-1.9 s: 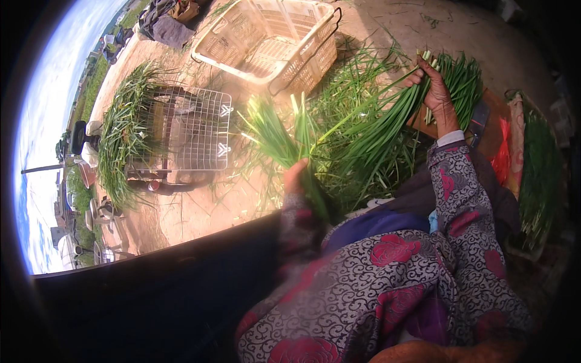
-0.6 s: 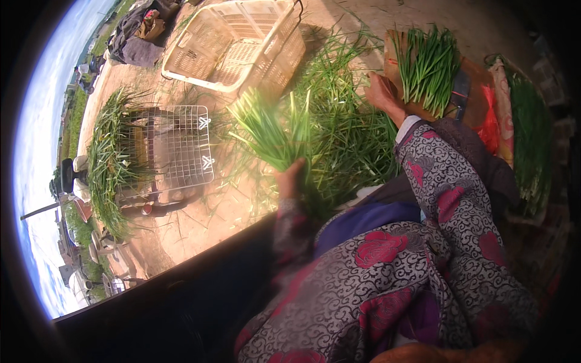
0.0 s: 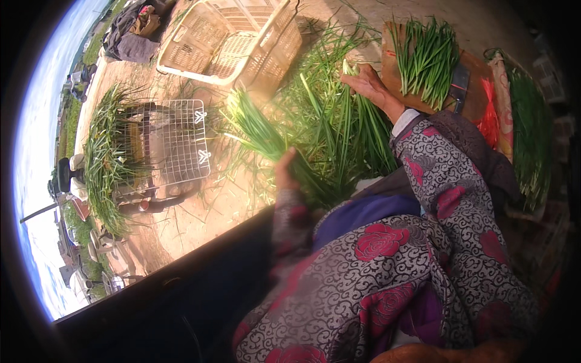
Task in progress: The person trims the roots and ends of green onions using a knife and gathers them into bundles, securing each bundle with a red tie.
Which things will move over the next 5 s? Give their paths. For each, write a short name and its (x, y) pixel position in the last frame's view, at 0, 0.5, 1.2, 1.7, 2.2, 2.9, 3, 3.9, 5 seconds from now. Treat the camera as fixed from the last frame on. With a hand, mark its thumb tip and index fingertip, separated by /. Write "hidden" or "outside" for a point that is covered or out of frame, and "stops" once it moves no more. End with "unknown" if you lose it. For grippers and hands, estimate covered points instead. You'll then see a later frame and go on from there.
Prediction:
bunch of green onions: (272, 143) (301, 117) (336, 102) (316, 108) (277, 128) (301, 122) (301, 120) (285, 135) (297, 131)
bunch of green onions: (368, 120) (353, 145) (417, 115) (389, 122) (367, 127) (353, 136) (354, 135) (375, 125) (354, 113)
left hand: (292, 149)/(296, 147) (321, 136)/(319, 129) (343, 120)/(338, 123) (328, 124)/(326, 118) (299, 146)/(294, 136) (315, 135)/(317, 129) (317, 136)/(314, 129) (305, 148)/(302, 141) (322, 156)/(314, 138)
right hand: (339, 82)/(342, 78) (325, 121)/(330, 119) (414, 98)/(406, 98) (364, 83)/(366, 84) (341, 97)/(341, 95) (323, 104)/(327, 95) (323, 107)/(327, 97) (353, 89)/(359, 79) (309, 65)/(317, 65)

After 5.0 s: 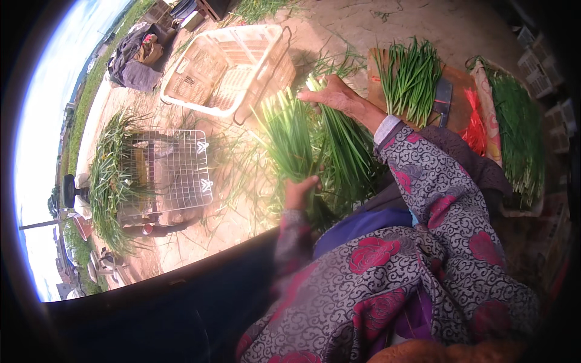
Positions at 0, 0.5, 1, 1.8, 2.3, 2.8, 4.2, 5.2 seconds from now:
bunch of green onions: (294, 156) (267, 170) (265, 176) (298, 143) (292, 146) (284, 149) (301, 142) (294, 150)
bunch of green onions: (343, 136) (357, 144) (367, 128) (363, 160) (362, 165) (359, 163) (350, 140) (353, 146)
left hand: (317, 178)/(310, 162) (283, 176)/(288, 169) (285, 184)/(280, 179) (319, 157)/(314, 153) (311, 161)/(307, 155) (307, 157)/(301, 156) (311, 159)/(316, 154) (312, 162)/(304, 157)
right hand: (301, 95)/(309, 95) (327, 105)/(328, 102) (351, 83)/(351, 72) (330, 140)/(327, 132) (329, 147)/(326, 141) (328, 138)/(329, 124) (318, 101)/(327, 86) (328, 106)/(337, 95)

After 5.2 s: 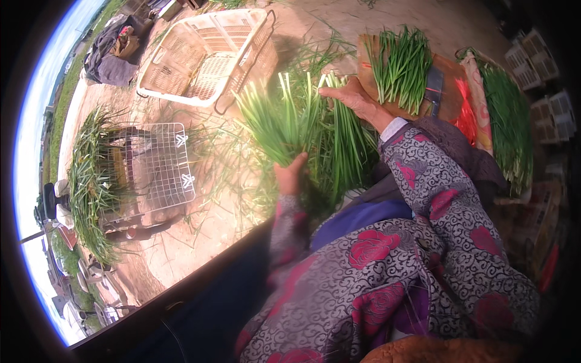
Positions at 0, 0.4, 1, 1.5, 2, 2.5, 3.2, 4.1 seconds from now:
bunch of green onions: (283, 141) (256, 154) (277, 140) (277, 151) (265, 150) (283, 147) (279, 143) (257, 157)
bunch of green onions: (347, 134) (370, 138) (355, 135) (337, 129) (346, 128) (348, 128) (341, 140) (366, 121)
left hand: (304, 153)/(294, 148) (276, 160)/(271, 158) (296, 155)/(288, 147) (301, 165)/(296, 161) (285, 160)/(285, 153) (302, 163)/(298, 157) (291, 163)/(294, 148) (268, 168)/(279, 158)
right hand: (320, 93)/(328, 82) (347, 101)/(351, 91) (332, 91)/(334, 84) (319, 89)/(319, 83) (346, 86)/(345, 77) (326, 83)/(323, 78) (305, 108)/(301, 98) (350, 76)/(358, 63)

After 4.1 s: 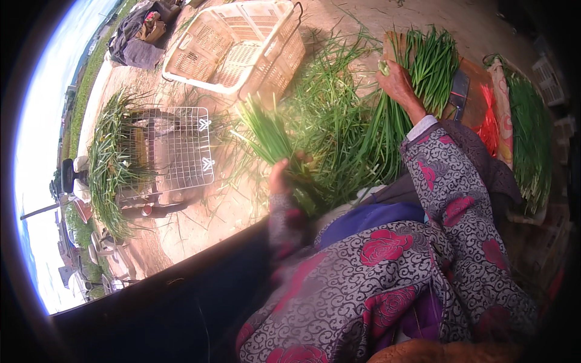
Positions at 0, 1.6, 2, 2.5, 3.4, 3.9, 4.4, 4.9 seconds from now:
bunch of green onions: (275, 148) (301, 139) (269, 156) (298, 146) (296, 144) (305, 137) (265, 149) (310, 136)
bunch of green onions: (386, 120) (354, 132) (370, 122) (351, 132) (364, 144) (361, 147) (370, 132) (372, 124)
left hand: (286, 159)/(297, 151) (306, 150)/(313, 147) (278, 160)/(287, 162) (307, 157)/(311, 158) (302, 153)/(304, 150) (315, 155)/(312, 148) (284, 161)/(283, 151) (318, 151)/(315, 140)
right hand: (372, 73)/(380, 60) (333, 91)/(338, 84) (377, 65)/(381, 63) (330, 93)/(333, 85) (339, 106)/(343, 108) (338, 109)/(343, 113) (364, 85)/(374, 69) (352, 83)/(351, 64)

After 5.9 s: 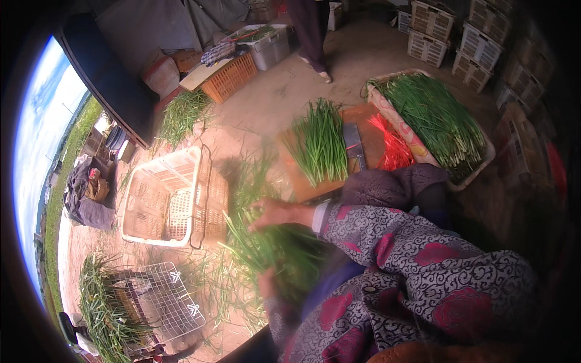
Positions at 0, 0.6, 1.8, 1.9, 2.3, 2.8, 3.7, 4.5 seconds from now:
bunch of green onions: (254, 259) (240, 263) (259, 246) (256, 248) (259, 247) (246, 250) (246, 267) (259, 257)
bunch of green onions: (289, 247) (284, 223) (284, 237) (284, 238) (285, 238) (300, 209) (288, 193) (280, 215)
left hand: (274, 264)/(278, 262) (255, 265)/(250, 258) (271, 253)/(268, 246) (271, 255)/(267, 247) (271, 257)/(269, 250) (261, 257)/(263, 253) (257, 263)/(263, 261) (266, 260)/(266, 254)
right hand: (251, 231)/(248, 221) (258, 199)/(259, 187) (253, 206)/(262, 187) (254, 208)/(261, 189) (253, 210)/(256, 189) (286, 169)/(290, 158) (275, 157)/(271, 150) (259, 179)/(254, 171)

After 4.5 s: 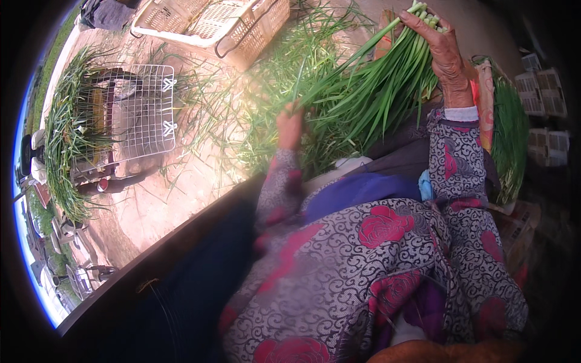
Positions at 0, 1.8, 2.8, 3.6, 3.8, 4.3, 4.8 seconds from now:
bunch of green onions: (392, 73) (364, 51) (339, 79) (292, 69) (297, 71) (299, 75) (292, 68)
left hand: (301, 106)/(303, 100) (254, 116)/(241, 110) (321, 101)/(320, 81) (299, 76)/(314, 68) (308, 82)/(323, 74) (308, 87)/(319, 75) (314, 85)/(322, 75)
right hand: (409, 24)/(403, 14) (387, 19)/outside (327, 147)/(319, 137) (368, 116)/(375, 106) (337, 100)/(350, 100) (338, 113)/(351, 119) (332, 106)/(335, 96)

